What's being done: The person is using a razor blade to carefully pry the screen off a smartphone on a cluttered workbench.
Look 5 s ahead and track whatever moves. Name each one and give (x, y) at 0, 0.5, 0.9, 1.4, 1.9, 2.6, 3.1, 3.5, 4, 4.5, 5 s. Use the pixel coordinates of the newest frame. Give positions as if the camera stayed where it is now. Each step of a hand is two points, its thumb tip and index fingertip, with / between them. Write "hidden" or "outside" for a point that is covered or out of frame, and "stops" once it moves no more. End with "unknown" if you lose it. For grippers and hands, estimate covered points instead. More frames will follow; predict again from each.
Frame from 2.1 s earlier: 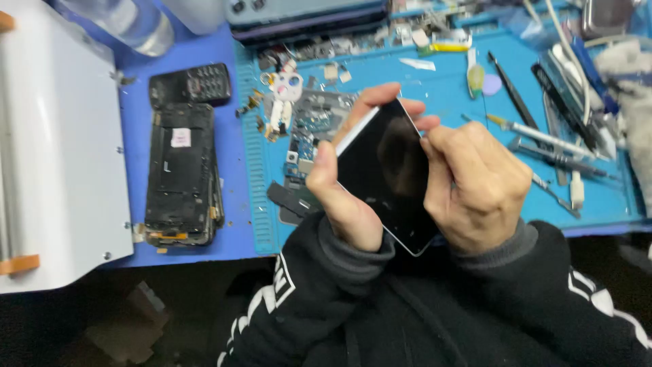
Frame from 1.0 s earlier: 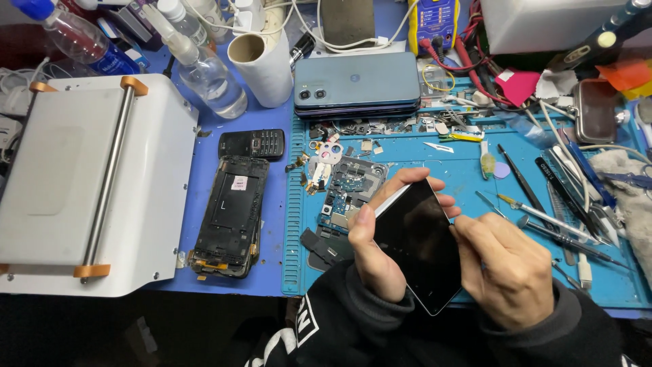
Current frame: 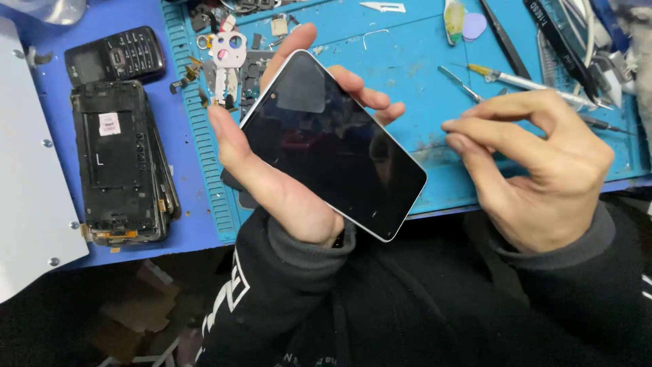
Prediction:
white-framed smartphone with black screen: (331, 145) (332, 134) (329, 125) (326, 126) (328, 127) (324, 129) (324, 129) (324, 130) (324, 128) (322, 128) (322, 136)
thin black pry tool: (448, 131) (422, 147) (420, 143) (428, 145) (430, 143) (421, 144) (415, 140) (415, 140) (415, 143) (410, 147) (404, 141)
left hand: (208, 121)/(311, 57) (211, 123)/(307, 56) (211, 122)/(308, 61) (212, 118)/(297, 56) (214, 121)/(301, 59) (214, 122)/(299, 58) (215, 126)/(300, 62) (213, 126)/(300, 62) (212, 128)/(303, 63) (208, 133)/(307, 62) (215, 139)/(320, 68)
right hand: (459, 131)/(457, 122) (426, 152)/(433, 142) (419, 145)/(426, 133) (430, 146)/(428, 132) (429, 146)/(446, 128) (418, 152)/(426, 134) (423, 145)/(430, 127) (420, 148)/(426, 130) (418, 155)/(424, 135) (420, 151)/(418, 139) (411, 144)/(412, 137)

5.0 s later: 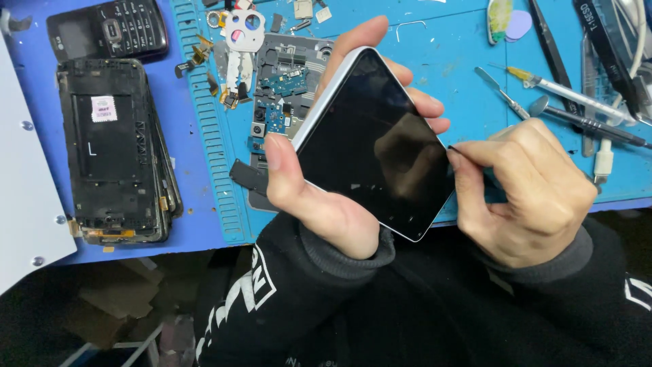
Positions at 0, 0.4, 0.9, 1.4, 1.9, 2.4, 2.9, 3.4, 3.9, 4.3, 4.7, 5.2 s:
white-framed smartphone with black screen: (376, 145) (381, 155) (373, 177) (368, 192) (372, 174) (374, 162) (369, 165) (379, 161) (383, 151) (376, 150) (368, 147) (371, 144)
thin black pry tool: (452, 149) (449, 146) (432, 136) (417, 125) (411, 98) (419, 94) (419, 110) (447, 144) (460, 160) (464, 167) (472, 176) (463, 168)
left hand: (257, 145)/(373, 64) (260, 141)/(379, 57) (257, 160)/(393, 73) (252, 168)/(394, 78) (257, 140)/(380, 30) (257, 129)/(386, 43) (269, 159)/(386, 59) (273, 156)/(387, 54) (265, 155)/(373, 67) (250, 158)/(361, 65) (243, 129)/(348, 53) (244, 122)/(346, 45)
right hand: (458, 151)/(466, 147) (461, 152)/(461, 149) (440, 142)/(444, 139) (428, 127)/(431, 113) (427, 109)/(433, 95) (430, 107)/(430, 93) (423, 104)/(428, 107) (458, 146)/(449, 141) (474, 165)/(464, 153) (485, 180)/(469, 167) (460, 190)/(482, 168) (464, 176)/(465, 168)

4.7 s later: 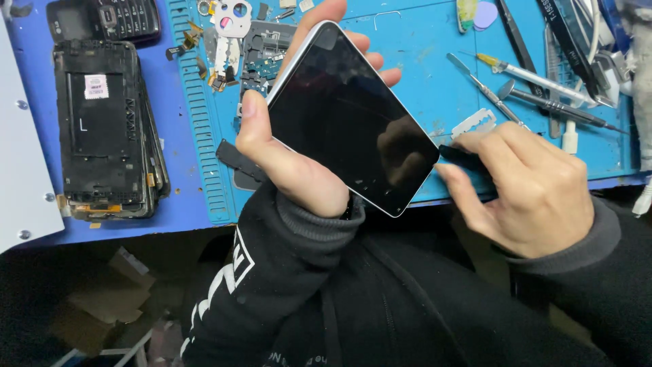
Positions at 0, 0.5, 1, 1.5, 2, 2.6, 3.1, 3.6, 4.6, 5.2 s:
white-framed smartphone with black screen: (354, 120) (357, 119) (355, 118) (346, 121) (341, 129) (353, 127) (364, 124) (364, 124) (375, 123) (376, 121)
thin black pry tool: (451, 155) (443, 149) (436, 137) (407, 104) (409, 104) (405, 94) (406, 81) (393, 63) (445, 128) (438, 123)
left hand: (237, 98)/(334, 35) (238, 93)/(332, 28) (242, 89)/(338, 28) (241, 91)/(343, 19) (236, 100)/(354, 38) (248, 93)/(351, 30) (263, 96)/(361, 37) (268, 100)/(361, 48) (266, 93)/(360, 38) (269, 92)/(366, 42)
right hand: (442, 169)/(460, 146) (445, 157)/(445, 148) (446, 142)/(443, 132) (417, 108)/(415, 101) (397, 102)/(408, 87) (411, 99)/(417, 92) (414, 84)/(414, 76) (409, 71)/(406, 62) (445, 142)/(457, 105) (445, 135)/(446, 120)

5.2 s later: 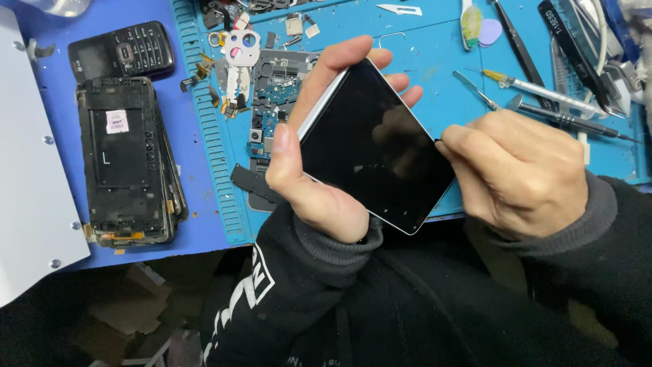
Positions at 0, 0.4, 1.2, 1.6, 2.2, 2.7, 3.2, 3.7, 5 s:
white-framed smartphone with black screen: (377, 146) (379, 145) (367, 143) (368, 150) (366, 149) (360, 155) (362, 165) (366, 157) (380, 147)
thin black pry tool: (439, 141) (447, 150) (441, 156) (436, 147) (437, 151) (417, 125) (400, 95) (429, 142) (457, 167)
left hand: (273, 126)/(364, 70) (281, 127)/(369, 68) (266, 124)/(355, 57) (269, 128)/(366, 65) (270, 129)/(364, 74) (265, 131)/(367, 69) (278, 147)/(375, 83) (271, 134)/(365, 69) (277, 134)/(363, 71)
right hand: (447, 152)/(446, 139) (459, 155)/(449, 144) (449, 160)/(446, 155) (445, 150)/(445, 146) (444, 155)/(443, 148) (430, 130)/(425, 124) (413, 92)/(414, 99) (439, 144)/(436, 139) (465, 169)/(468, 163)

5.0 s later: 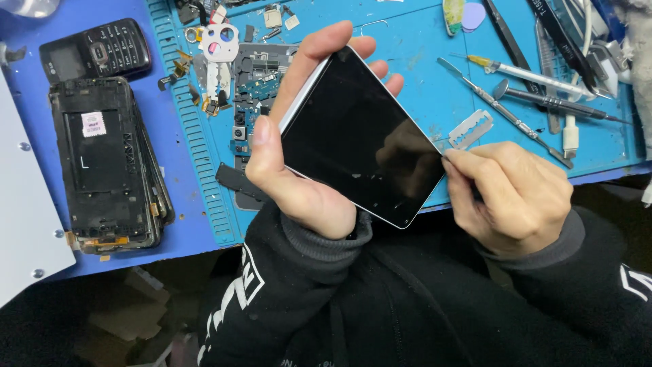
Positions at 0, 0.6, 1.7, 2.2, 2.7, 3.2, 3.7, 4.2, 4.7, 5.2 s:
white-framed smartphone with black screen: (362, 138) (353, 140) (345, 147) (355, 146) (351, 149) (350, 148) (347, 151) (343, 156) (345, 162) (337, 175)
thin black pry tool: (444, 156) (433, 149) (405, 120) (427, 131) (412, 127) (410, 129) (410, 116) (404, 97) (402, 79) (381, 68)
left hand: (253, 128)/(343, 59) (247, 123)/(342, 61) (248, 125)/(350, 56) (249, 129)/(344, 63) (245, 132)/(345, 58) (254, 129)/(345, 58) (259, 135)/(347, 48) (258, 139)/(355, 64) (265, 147)/(360, 70) (248, 155)/(345, 65)
right hand: (453, 158)/(455, 152) (439, 151)/(441, 146) (413, 121)/(411, 109) (428, 133)/(436, 120) (417, 126)/(424, 122) (414, 131)/(419, 125) (418, 115)/(422, 120) (411, 103)/(421, 101) (413, 87)/(421, 85) (387, 66)/(402, 67)

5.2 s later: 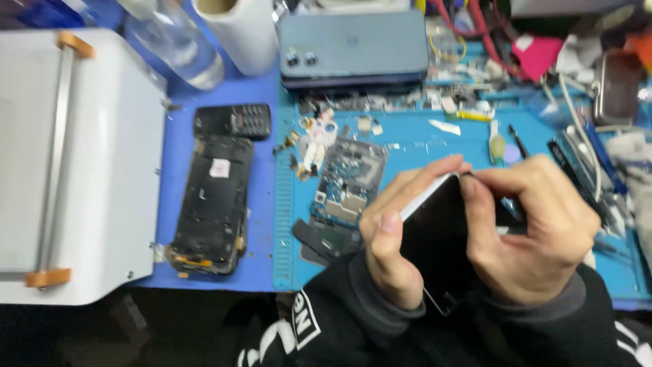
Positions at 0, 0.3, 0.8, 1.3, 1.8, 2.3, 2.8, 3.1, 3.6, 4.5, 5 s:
white-framed smartphone with black screen: (439, 241) (435, 246) (432, 246) (431, 242) (431, 226) (434, 224) (432, 229) (431, 233) (429, 233) (434, 236) (434, 236)
thin black pry tool: (468, 175) (464, 173) (464, 183) (465, 200) (465, 203) (495, 220) (467, 213) (465, 205) (456, 180) (469, 205) (471, 223)
left hand: (389, 213)/(448, 169) (383, 206)/(453, 158) (381, 208)/(450, 160) (377, 203)/(447, 155) (373, 195)/(438, 159) (370, 198)/(428, 159) (379, 206)/(438, 168) (383, 210)/(440, 172) (384, 212)/(441, 174) (387, 215)/(445, 178) (382, 209)/(443, 177)
right hand: (472, 175)/(484, 178) (467, 172)/(479, 171) (468, 181)/(479, 181) (468, 200)/(476, 196) (470, 206)/(477, 203) (498, 216)/(509, 216) (469, 213)/(476, 213) (469, 206)/(475, 207) (462, 180)/(470, 184) (472, 203)/(480, 205) (472, 219)/(482, 219)

